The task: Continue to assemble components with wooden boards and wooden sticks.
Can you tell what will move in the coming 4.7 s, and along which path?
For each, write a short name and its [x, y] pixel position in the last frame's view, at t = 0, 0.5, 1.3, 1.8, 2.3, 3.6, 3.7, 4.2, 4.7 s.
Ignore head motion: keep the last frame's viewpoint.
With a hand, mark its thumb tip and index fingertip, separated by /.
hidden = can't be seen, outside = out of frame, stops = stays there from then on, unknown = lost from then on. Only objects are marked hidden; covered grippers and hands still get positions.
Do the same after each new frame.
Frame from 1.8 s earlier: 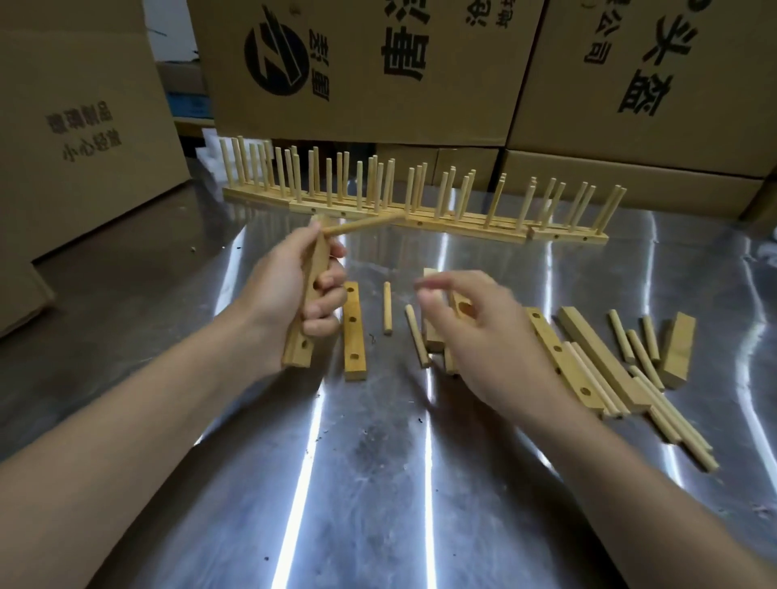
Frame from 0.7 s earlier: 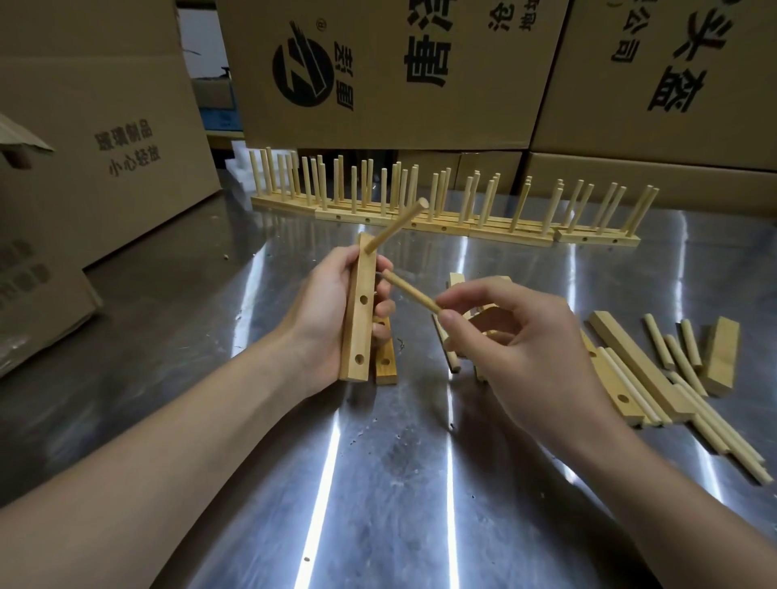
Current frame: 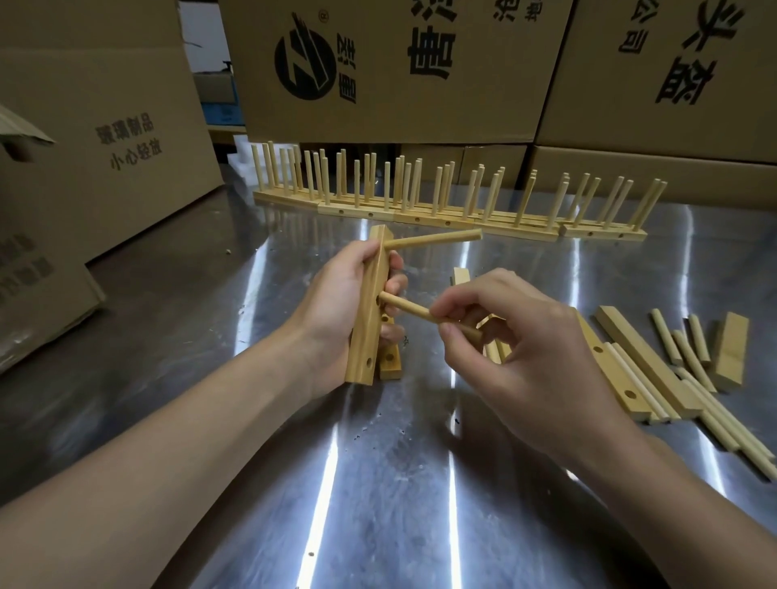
drilled wooden board with a peg: [370, 305] [392, 322] [412, 315] [395, 313] [423, 323] [396, 332] [379, 321] [351, 303] [348, 302]
wooden dowel: [429, 315] [444, 330] [459, 331] [459, 317] [482, 344] [446, 294] [419, 278] [383, 259] [382, 259]
left hand: [378, 241]/[403, 269] [404, 252]/[432, 288] [422, 249]/[457, 277] [394, 242]/[444, 270] [427, 257]/[471, 263] [372, 255]/[410, 285] [357, 251]/[389, 276] [331, 244]/[357, 262] [329, 244]/[356, 263]
right hand: [446, 331]/[436, 319] [418, 338]/[417, 318] [428, 318]/[423, 352] [489, 310]/[443, 290] [514, 269]/[451, 277] [576, 239]/[486, 253] [591, 233]/[495, 244] [439, 351]/[477, 366] [471, 315]/[483, 319]

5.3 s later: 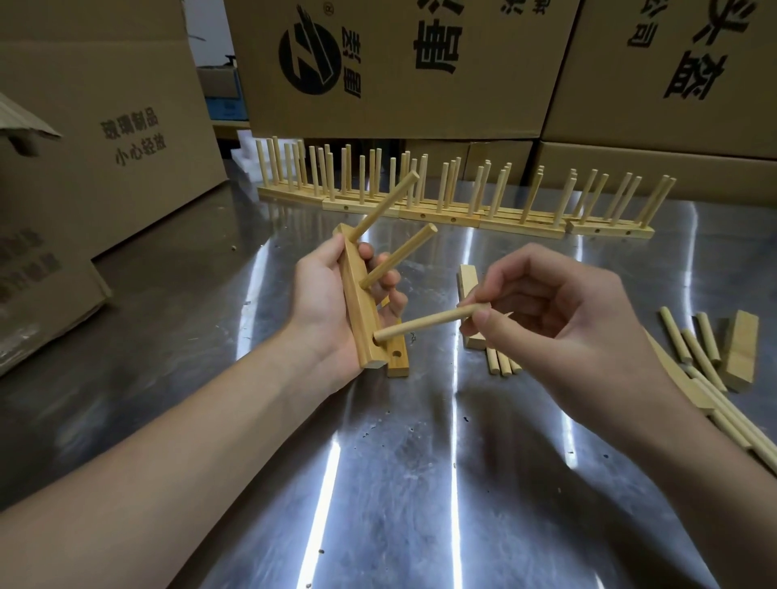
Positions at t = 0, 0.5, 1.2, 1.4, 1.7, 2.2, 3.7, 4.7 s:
drilled wooden board with a peg: [361, 296] [367, 297] [393, 291] [388, 292] [367, 284] [366, 279] [388, 289] [401, 301]
wooden dowel: [399, 256] [419, 271] [459, 289] [451, 276] [414, 245] [422, 254] [447, 290] [467, 302]
pale wooden dowel: [429, 321] [427, 359] [448, 368] [436, 359] [471, 329] [435, 321] [443, 362] [447, 371]
left hand: [347, 236]/[373, 257] [354, 230]/[384, 259] [389, 227]/[428, 262] [374, 230]/[414, 262] [345, 229]/[384, 250] [345, 221]/[385, 249] [375, 219]/[413, 256] [391, 230]/[429, 269]
right hand: [479, 317]/[487, 307] [448, 364]/[429, 363] [412, 370]/[412, 369] [418, 354]/[411, 356] [465, 293]/[453, 312] [448, 321]/[456, 313] [418, 359]/[413, 380] [423, 370]/[450, 410]

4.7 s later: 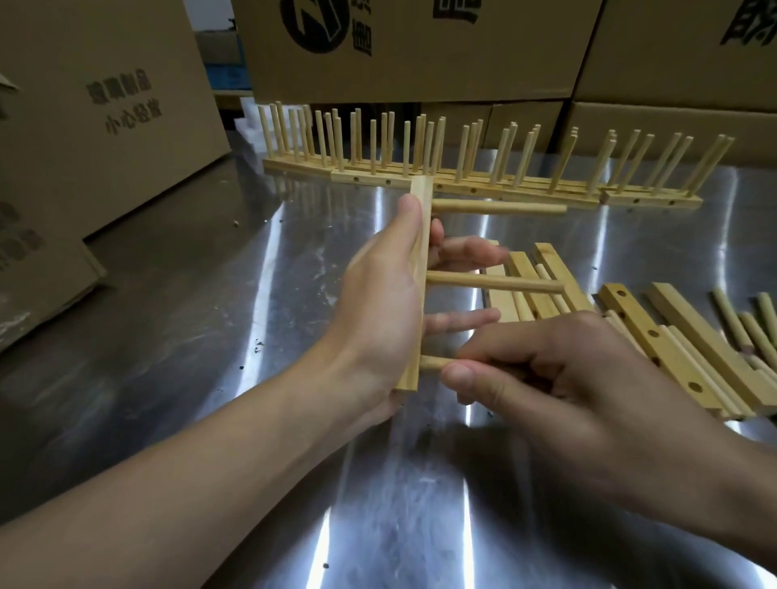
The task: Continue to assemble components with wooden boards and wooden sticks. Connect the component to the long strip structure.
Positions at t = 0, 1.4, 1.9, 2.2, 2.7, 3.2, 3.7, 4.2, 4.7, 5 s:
drilled wooden board with a peg: [416, 282] [399, 259] [397, 290] [393, 296] [396, 280] [409, 265] [388, 262] [398, 263] [474, 228] [490, 215]
wooden dowel: [494, 282] [470, 245] [457, 267] [448, 273] [451, 264] [473, 242] [448, 241] [458, 243] [516, 177] [514, 158]
pale wooden dowel: [474, 367] [456, 343] [452, 339] [434, 341] [429, 342] [455, 338] [476, 308] [501, 305] [597, 209] [596, 144]
left hand: [405, 198]/[449, 243] [371, 173]/[414, 213] [372, 215]/[409, 252] [365, 222]/[403, 253] [356, 199]/[401, 233] [366, 171]/[415, 218] [350, 179]/[395, 222] [351, 182]/[399, 228] [432, 192]/[434, 202] [450, 217]/[425, 200]
right hand: [443, 364]/[475, 411] [443, 296]/[454, 339] [444, 346]/[469, 343] [472, 336]/[468, 314] [483, 365]/[456, 348] [475, 347]/[475, 335] [489, 300]/[501, 337] [500, 302]/[519, 356] [551, 254]/[550, 258] [553, 197]/[559, 192]

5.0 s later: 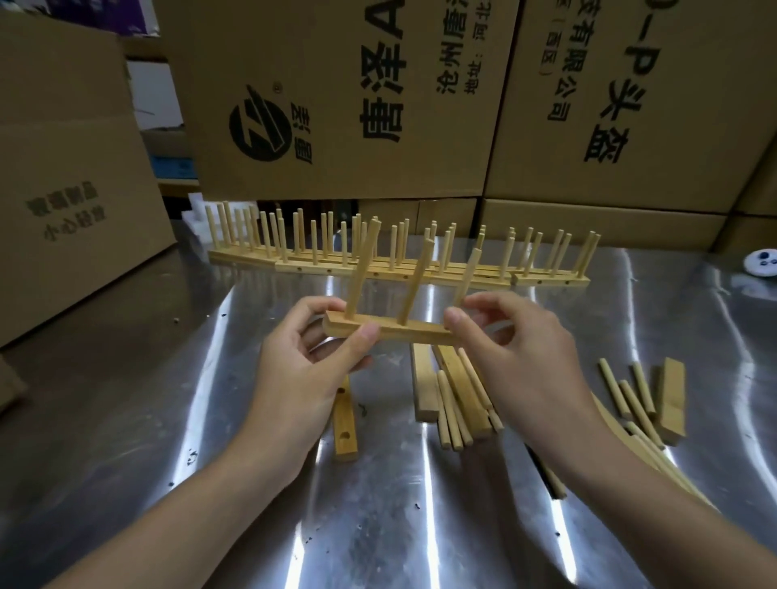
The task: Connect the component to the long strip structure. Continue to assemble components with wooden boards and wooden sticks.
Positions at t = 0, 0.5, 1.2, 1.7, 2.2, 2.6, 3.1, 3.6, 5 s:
drilled wooden board with a peg: [398, 330] [498, 299] [556, 288] stops
wooden dowel: [415, 282] [511, 265] [536, 262] [531, 262] stops
pale wooden dowel: [466, 282] [553, 264] [568, 264] [561, 263] stops
pale three-hole wooden board: [424, 378] [424, 378] [424, 378] [424, 378] [424, 378] [424, 378] [424, 378] [425, 371] [353, 339]
left hand: [370, 326]/[351, 307] [360, 332]/[338, 304] [356, 337]/[336, 322] [336, 336]/[336, 325] [339, 334]/[338, 327] [343, 331]/[342, 327] [333, 333]/[344, 328] [331, 335]/[341, 334] [347, 330]/[343, 304]
right hand: [452, 306]/[460, 298] [541, 261]/[540, 286] [590, 263]/[589, 277] [584, 262]/[587, 274] [583, 269]/[586, 276] [579, 275]/[585, 277] [444, 316]/[455, 328] [383, 358]/[422, 357] [455, 351]/[468, 382]

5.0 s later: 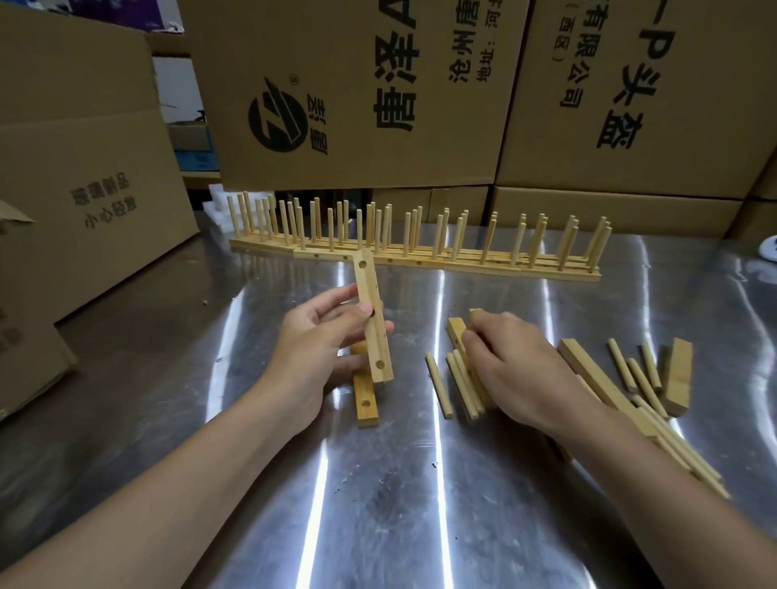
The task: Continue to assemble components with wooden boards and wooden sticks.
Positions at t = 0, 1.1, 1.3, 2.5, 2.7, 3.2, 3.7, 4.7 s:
pale three-hole wooden board: [373, 316] [385, 323] [386, 325] [401, 344] [394, 341] [403, 328] [401, 345] [362, 354]
pale wooden dowel: [438, 385] [421, 320] [426, 315] [466, 299] [469, 305] [479, 299] [467, 293] [446, 301]
left hand: [367, 308]/[362, 285] [383, 307]/[382, 280] [385, 309]/[384, 283] [408, 333]/[411, 286] [407, 331]/[413, 280] [431, 337]/[425, 260] [407, 308]/[413, 263] [381, 289]/[421, 287]
right hand: [468, 329]/[480, 357] [433, 310]/[407, 333] [437, 307]/[410, 330] [450, 306]/[457, 297] [450, 306]/[450, 304] [450, 295]/[451, 298] [454, 284]/[442, 315] [447, 302]/[452, 302]

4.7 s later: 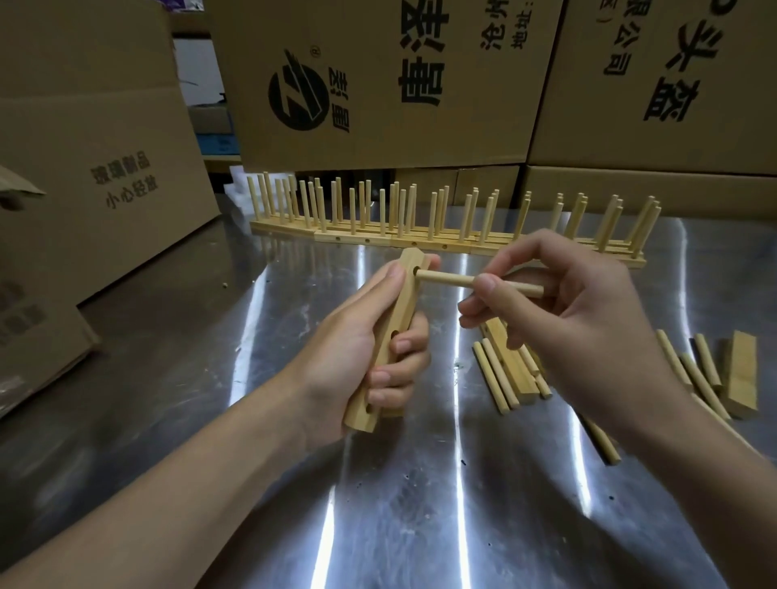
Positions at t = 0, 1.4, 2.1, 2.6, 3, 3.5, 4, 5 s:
pale three-hole wooden board: [386, 340] [381, 361] [390, 381] [397, 391] [399, 398] [409, 410] [421, 413] [420, 408]
pale wooden dowel: [480, 283] [473, 313] [484, 333] [487, 340] [483, 334] [499, 355] [498, 359] [470, 336]
left hand: [408, 269]/[452, 267] [415, 256]/[416, 316] [428, 279]/[412, 348] [426, 287]/[416, 365] [421, 287]/[419, 353] [443, 305]/[442, 360] [447, 316]/[443, 368] [436, 293]/[472, 322]
right hand: [482, 284]/[488, 284] [453, 302]/[439, 323] [506, 186]/[395, 280] [536, 171]/[407, 287] [511, 175]/[403, 283] [564, 211]/[427, 290] [544, 234]/[437, 302] [459, 328]/[475, 342]

